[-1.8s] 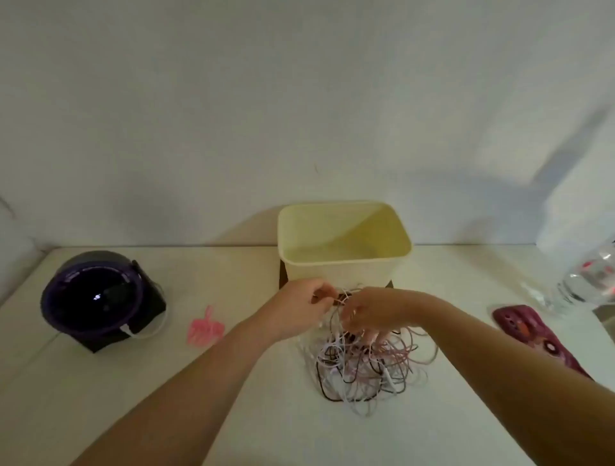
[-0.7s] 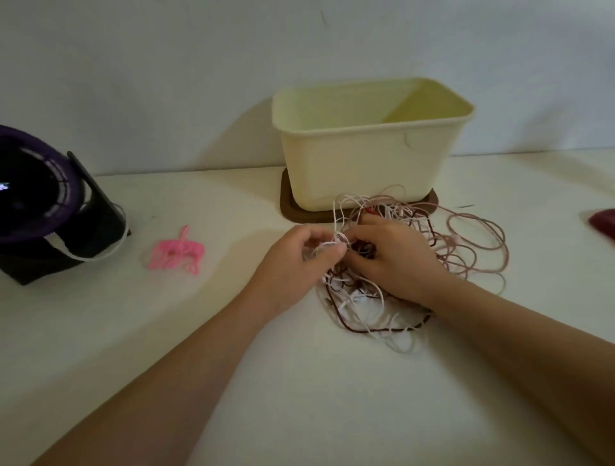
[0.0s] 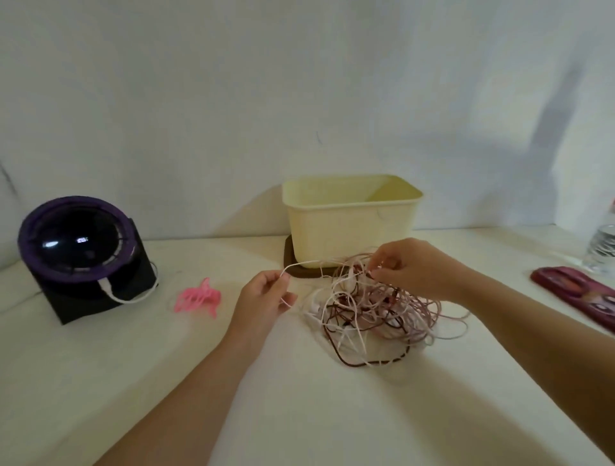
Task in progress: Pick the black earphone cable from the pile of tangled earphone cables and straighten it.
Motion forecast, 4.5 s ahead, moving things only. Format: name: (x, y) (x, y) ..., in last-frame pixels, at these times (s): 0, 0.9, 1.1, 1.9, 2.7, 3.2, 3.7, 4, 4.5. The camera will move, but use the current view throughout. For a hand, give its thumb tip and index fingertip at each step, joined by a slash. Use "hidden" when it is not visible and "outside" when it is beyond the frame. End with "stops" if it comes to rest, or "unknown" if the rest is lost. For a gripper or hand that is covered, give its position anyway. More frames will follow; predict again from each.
black and red earphone cable: (346, 331) (353, 352) (342, 333) (405, 243) (413, 208) (430, 216) (409, 281) (428, 275) (405, 211)
tangled pile of white and pink earphones: (377, 315) (382, 324) (379, 314) (406, 262) (424, 245) (446, 261) (435, 294) (440, 296) (443, 280)
left hand: (287, 275)/(292, 276) (282, 276)/(287, 264) (270, 252)/(271, 242) outside outside (281, 29)/(303, 18) (389, 221)/(388, 213) (402, 209)/(408, 216) (383, 105)/(388, 105)
right hand: (370, 270)/(366, 271) (320, 304)/(323, 309) (325, 249)/(316, 247) (422, 43)/(411, 39) (421, 111)/(418, 127) (423, 132)/(423, 146) (390, 192)/(403, 211) (389, 178)/(393, 197) (412, 78)/(398, 96)

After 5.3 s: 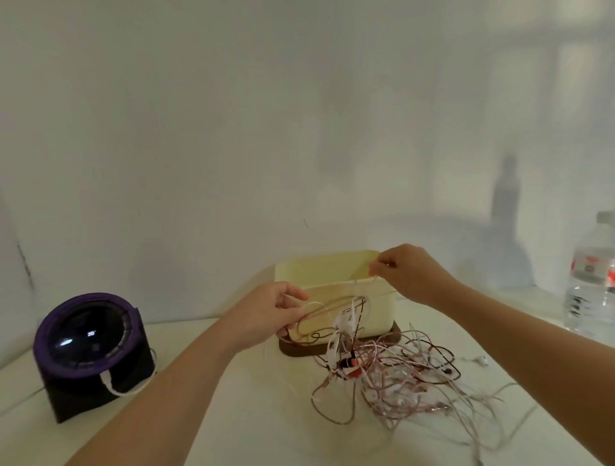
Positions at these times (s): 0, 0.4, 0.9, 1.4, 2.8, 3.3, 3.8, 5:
black and red earphone cable: (360, 354) (359, 291) (356, 371) (343, 373) (350, 272) (355, 253) (338, 251) (311, 233)
tangled pile of white and pink earphones: (399, 377) (401, 374) (390, 378) (382, 384) (401, 369) (399, 370) (396, 369) (390, 361)
left hand: (308, 307)/(311, 299) (274, 221)/(277, 217) (283, 261)/(291, 249) (287, 239)/(294, 226) (299, 238)/(308, 241) (262, 220)/(273, 220) (245, 236)/(252, 237) (223, 206)/(266, 242)
right hand: (369, 260)/(370, 276) (394, 215)/(393, 223) (370, 303)/(370, 287) (327, 345)/(325, 330) (365, 217)/(344, 212) (382, 213)/(362, 236) (360, 235)/(354, 238) (398, 249)/(382, 276)

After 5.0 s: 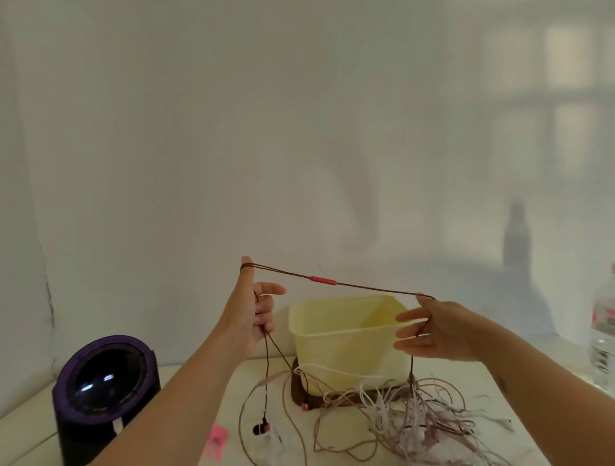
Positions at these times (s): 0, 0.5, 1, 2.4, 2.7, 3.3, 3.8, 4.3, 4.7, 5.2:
black and red earphone cable: (327, 282) (342, 309) (410, 405) (320, 340) (290, 334) (311, 348) (303, 342) (276, 304) (271, 310) (291, 340)
tangled pile of white and pink earphones: (408, 418) (408, 360) (389, 440) (390, 431) (393, 432) (393, 432) (393, 432) (377, 435) (389, 431) (384, 431)
left hand: (246, 255)/(284, 290) (295, 243)/(321, 282) (382, 362)/(381, 355) (289, 237)/(316, 238) (276, 234)/(303, 235) (309, 259)/(335, 270) (299, 245)/(324, 258) (267, 239)/(295, 255) (264, 255)/(290, 272) (291, 285)/(310, 302)
right hand: (412, 298)/(397, 325) (381, 174)/(360, 207) (365, 260)/(355, 291) (360, 357)/(366, 376) (380, 310)/(386, 339) (381, 274)/(378, 303) (321, 345)/(310, 338) (347, 364)/(347, 379) (354, 261)/(352, 267) (356, 324)/(356, 330)

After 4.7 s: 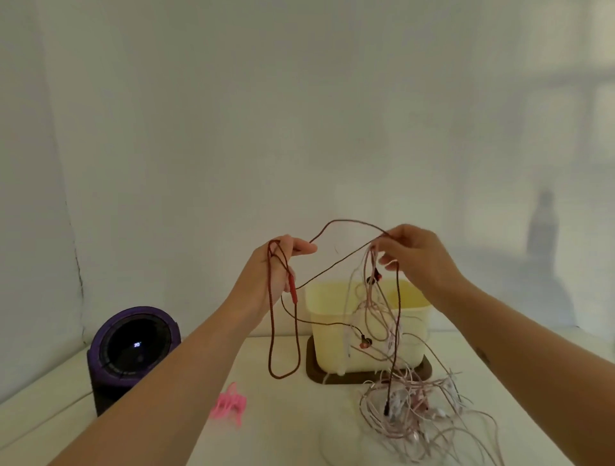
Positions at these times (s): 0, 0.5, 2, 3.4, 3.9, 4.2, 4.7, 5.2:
black and red earphone cable: (293, 286) (311, 316) (360, 374) (325, 263) (310, 232) (312, 261) (328, 323) (331, 276)
tangled pile of white and pink earphones: (408, 404) (401, 405) (403, 407) (394, 405) stops
left hand: (287, 232)/(312, 250) (312, 262)/(331, 280) (382, 330)/(372, 332) (315, 187)/(337, 199) (268, 213)/(294, 217) (261, 205)/(287, 219) (313, 224)/(310, 228) (329, 253)/(336, 248)
right hand: (376, 242)/(374, 247) (375, 304)/(374, 310) (379, 301)/(376, 304) (320, 258)/(318, 273) (368, 255)/(369, 286) (370, 343)/(377, 342) (394, 266)/(402, 278) (312, 175)/(300, 205)

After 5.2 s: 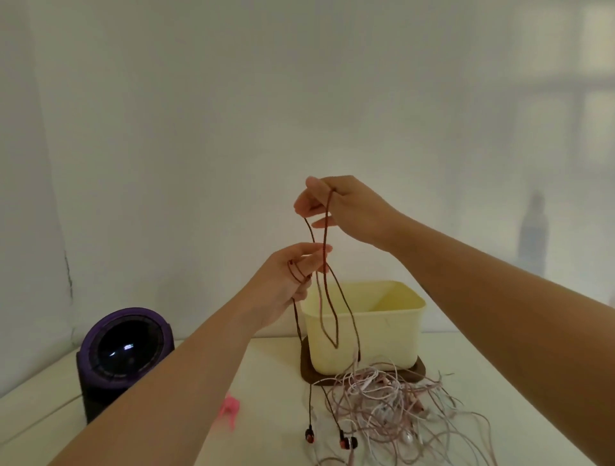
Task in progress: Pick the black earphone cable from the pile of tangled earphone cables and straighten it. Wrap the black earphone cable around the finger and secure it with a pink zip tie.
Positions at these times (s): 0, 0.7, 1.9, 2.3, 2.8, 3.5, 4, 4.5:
black and red earphone cable: (327, 279) (221, 342) (289, 394) (297, 389) (310, 402) (303, 425) (337, 462) (336, 445)
tangled pile of white and pink earphones: (389, 411) (389, 411) (437, 429) (420, 407) stops
left hand: (325, 256)/(332, 250) (223, 280)/(233, 279) (316, 303)/(328, 307) (324, 285)/(326, 288) (296, 299)/(298, 329) (230, 276)/(246, 292) (301, 320)/(322, 317) (313, 306)/(338, 307)
right hand: (308, 177)/(296, 207) (228, 226)/(224, 238) (380, 422)/(352, 363) (299, 321)/(298, 275) (319, 305)/(321, 326) (314, 362)/(313, 363) (320, 331)/(302, 347) (318, 346)/(323, 369)

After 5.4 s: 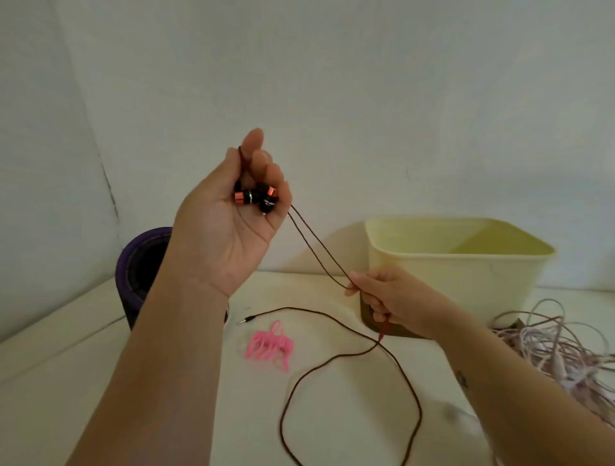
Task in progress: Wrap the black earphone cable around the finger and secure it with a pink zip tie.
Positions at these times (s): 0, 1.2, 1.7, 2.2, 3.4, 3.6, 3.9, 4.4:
black and red earphone cable: (360, 341) (393, 341) (374, 322) (375, 331) (402, 352) (396, 353) (401, 352) (404, 356)
left hand: (241, 148)/(266, 132) (365, 224)/(373, 261) (305, 167)/(321, 190) (331, 201)/(358, 211) (334, 220)/(358, 202) (327, 234)/(345, 216) (356, 265)/(386, 237) (354, 275)/(388, 237)
right hand: (348, 272)/(345, 296) (389, 226)/(380, 235) (368, 284)/(362, 294) (360, 247)/(337, 234) (337, 279)/(340, 314) (347, 270)/(342, 298) (376, 241)/(380, 269) (395, 247)/(405, 270)

